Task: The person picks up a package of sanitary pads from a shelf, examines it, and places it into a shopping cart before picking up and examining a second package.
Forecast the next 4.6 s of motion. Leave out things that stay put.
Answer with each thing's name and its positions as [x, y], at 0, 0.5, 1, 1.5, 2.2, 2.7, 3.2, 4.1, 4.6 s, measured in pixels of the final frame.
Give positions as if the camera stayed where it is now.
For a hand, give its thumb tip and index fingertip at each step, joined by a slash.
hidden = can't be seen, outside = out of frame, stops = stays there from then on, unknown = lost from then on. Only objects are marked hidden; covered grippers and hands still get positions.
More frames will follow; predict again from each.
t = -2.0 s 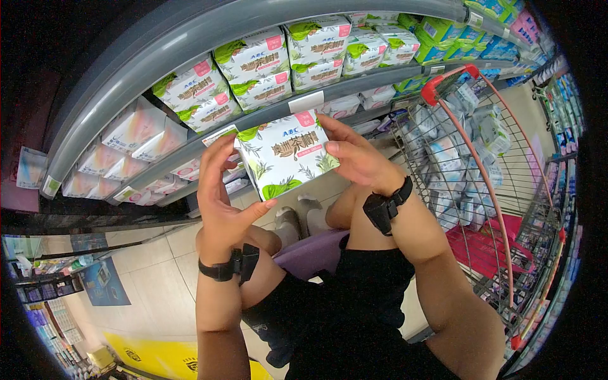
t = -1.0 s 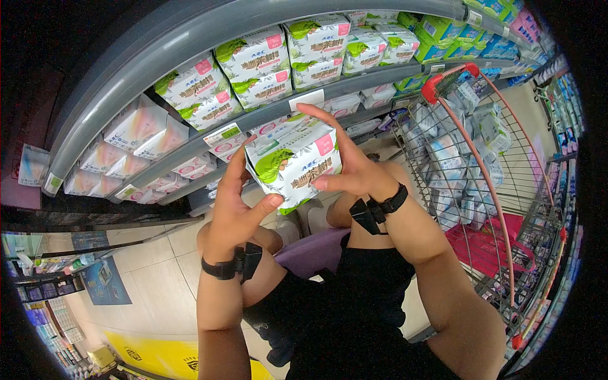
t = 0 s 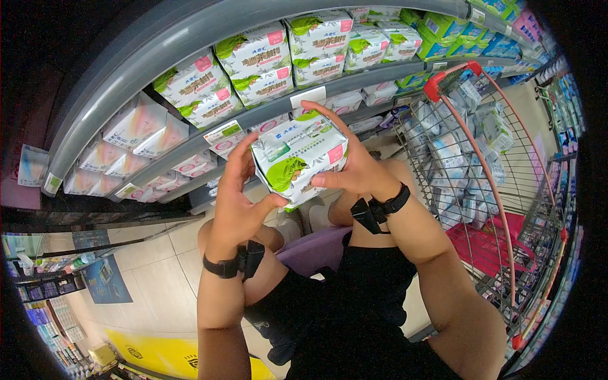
white and green ABC sanitary pad pack: [299, 158] [289, 168] [280, 164] [273, 166] [234, 173] [214, 175] [188, 176] [291, 147] [336, 147]
left hand: [296, 209]/[253, 134] [305, 209]/[258, 139] [299, 196]/[244, 136] [299, 215]/[230, 130] [247, 212]/[211, 147] [225, 211]/[190, 156] [168, 208]/[173, 182] [263, 294]/[249, 275] [265, 311]/[247, 301]
right hand: [311, 188]/[306, 103] [308, 209]/[298, 115] [302, 219]/[300, 114] [296, 223]/[287, 116] [267, 217]/[248, 130] [249, 222]/[226, 132] [203, 199]/[196, 140] [308, 134]/[283, 101] [366, 136]/[340, 113]

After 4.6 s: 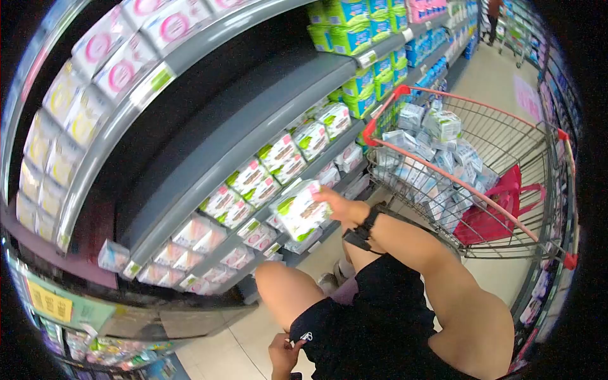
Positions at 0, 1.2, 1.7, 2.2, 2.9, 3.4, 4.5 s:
white and green ABC sanitary pad pack: [302, 211] [334, 234] [341, 217] [332, 222] [300, 262] [298, 262] [300, 255]
left hand: [306, 342]/[290, 337] [314, 341]/[302, 331] [306, 333]/[297, 325] [286, 296]/[277, 290] [305, 268]/[293, 257] [287, 265]/[297, 256] [313, 268]/[293, 254]
right hand: [314, 198]/[298, 192] [336, 248]/[330, 236] [348, 222]/[334, 225] [332, 233]/[321, 229] [317, 245]/[313, 259] [318, 256]/[313, 249] [322, 248]/[316, 239]

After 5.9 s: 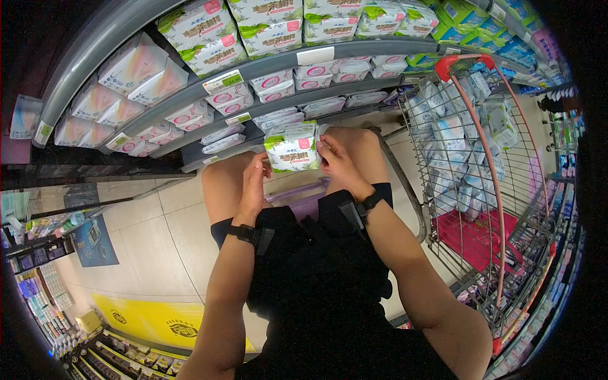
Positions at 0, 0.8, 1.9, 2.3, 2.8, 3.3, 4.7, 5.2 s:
white and green ABC sanitary pad pack: [292, 148] [288, 162] [459, 227] stops
white and green ABC sanitary pad pack: [333, 5] [333, 5] [333, 5] [333, 5] outside [366, 81] [274, 157] [273, 155]
left hand: [256, 160]/[272, 157] [273, 166]/[276, 154] [265, 157]/[273, 156] [280, 169]/[277, 161] [285, 173]/[278, 162] [287, 175]/[277, 158] [263, 163]/[250, 152] [251, 155]/[255, 148]
right hand: [319, 143]/[313, 143] [313, 151]/[309, 138] [500, 91]/[480, 69] [342, 17]/outside [309, 0]/outside [380, 89]/[385, 67] [298, 149]/[290, 142] [298, 142]/[300, 136]

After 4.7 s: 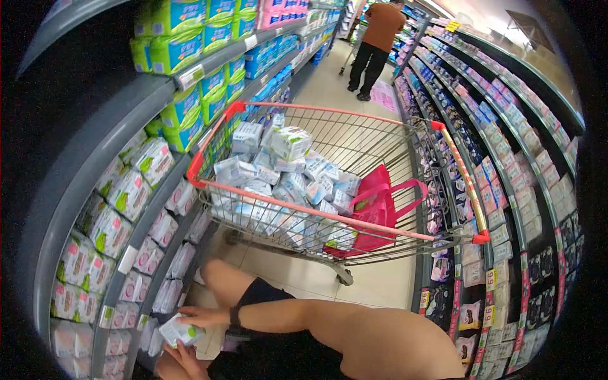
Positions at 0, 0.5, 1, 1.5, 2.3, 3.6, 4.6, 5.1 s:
white and green ABC sanitary pad pack: [181, 332] [178, 331] [175, 330] [176, 329] [177, 331] [176, 326] [180, 324] [174, 318]
left hand: [177, 342]/[167, 339] [165, 344]/[165, 335] [164, 344]/[164, 339] [165, 344]/[163, 339] [168, 343]/[161, 341] [184, 343]/[165, 338] [162, 347]/[169, 339] [166, 345]/[173, 342]
right hand: [179, 321]/[177, 316] [175, 317]/[176, 309] [174, 316]/[176, 314] [176, 316]/[176, 311] [180, 322]/[174, 312] [180, 314]/[175, 308] [182, 317]/[172, 307] [180, 313]/[171, 304]

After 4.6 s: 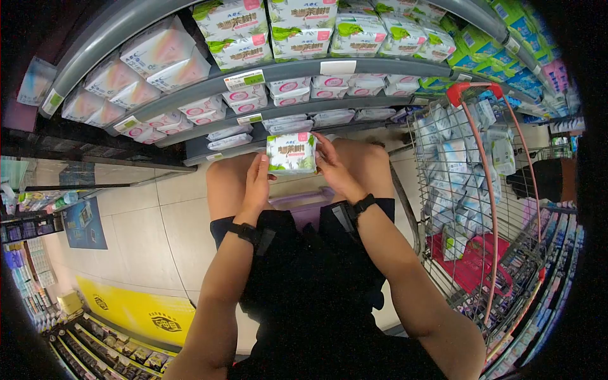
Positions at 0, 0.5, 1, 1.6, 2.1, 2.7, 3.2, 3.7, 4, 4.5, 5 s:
white and green ABC sanitary pad pack: [292, 154] [295, 146] [292, 150] [295, 164] [297, 167] [287, 173] [287, 173] [299, 155] [457, 126] [470, 227] [470, 227]
left hand: [263, 155]/[274, 154] [271, 157]/[276, 161] [273, 156]/[271, 162] [287, 166]/[268, 155] [290, 170]/[269, 152] [295, 178]/[277, 150] [299, 178]/[285, 154] [277, 187]/[283, 147] [277, 178]/[288, 150] [298, 183]/[302, 164] [305, 185]/[307, 167]
right hand: [315, 154]/[313, 137] [319, 149]/[316, 135] [314, 157]/[312, 137] [313, 154]/[306, 142] [304, 170]/[306, 144] [301, 176]/[302, 147] [308, 175]/[309, 147] [334, 162]/[335, 134] [493, 152]/[480, 113] [468, 101]/[445, 83] [378, 2]/outside

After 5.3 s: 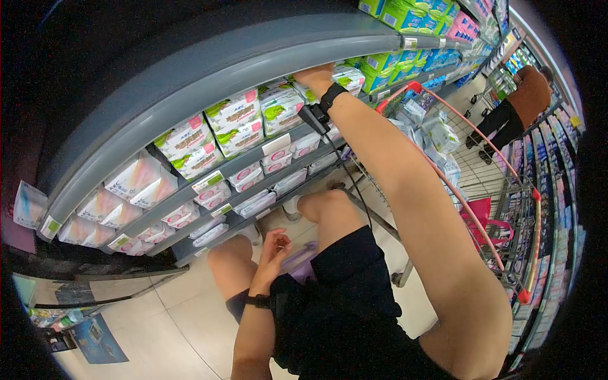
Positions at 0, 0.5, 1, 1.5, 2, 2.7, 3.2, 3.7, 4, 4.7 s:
white and green ABC sanitary pad pack: [303, 74] [304, 78] [307, 199] [270, 240] [277, 231] [277, 238] [278, 237] [278, 235] [279, 232] [283, 242]
left hand: [291, 248]/[285, 231] [291, 250]/[285, 233] [293, 252]/[272, 226] [267, 238]/[250, 227] [284, 245]/[259, 231] [287, 251]/[267, 229] [285, 250]/[266, 228] [288, 249]/[265, 227] [285, 244]/[262, 225] [288, 249]/[273, 232]
right hand: [286, 62]/[298, 45] [296, 74]/[318, 54] [325, 186]/[305, 186] [292, 232]/[281, 218] [289, 246]/[281, 216] [287, 249]/[277, 218] [286, 249]/[279, 217] [290, 251]/[278, 220] [287, 243]/[280, 209] [288, 248]/[279, 227]

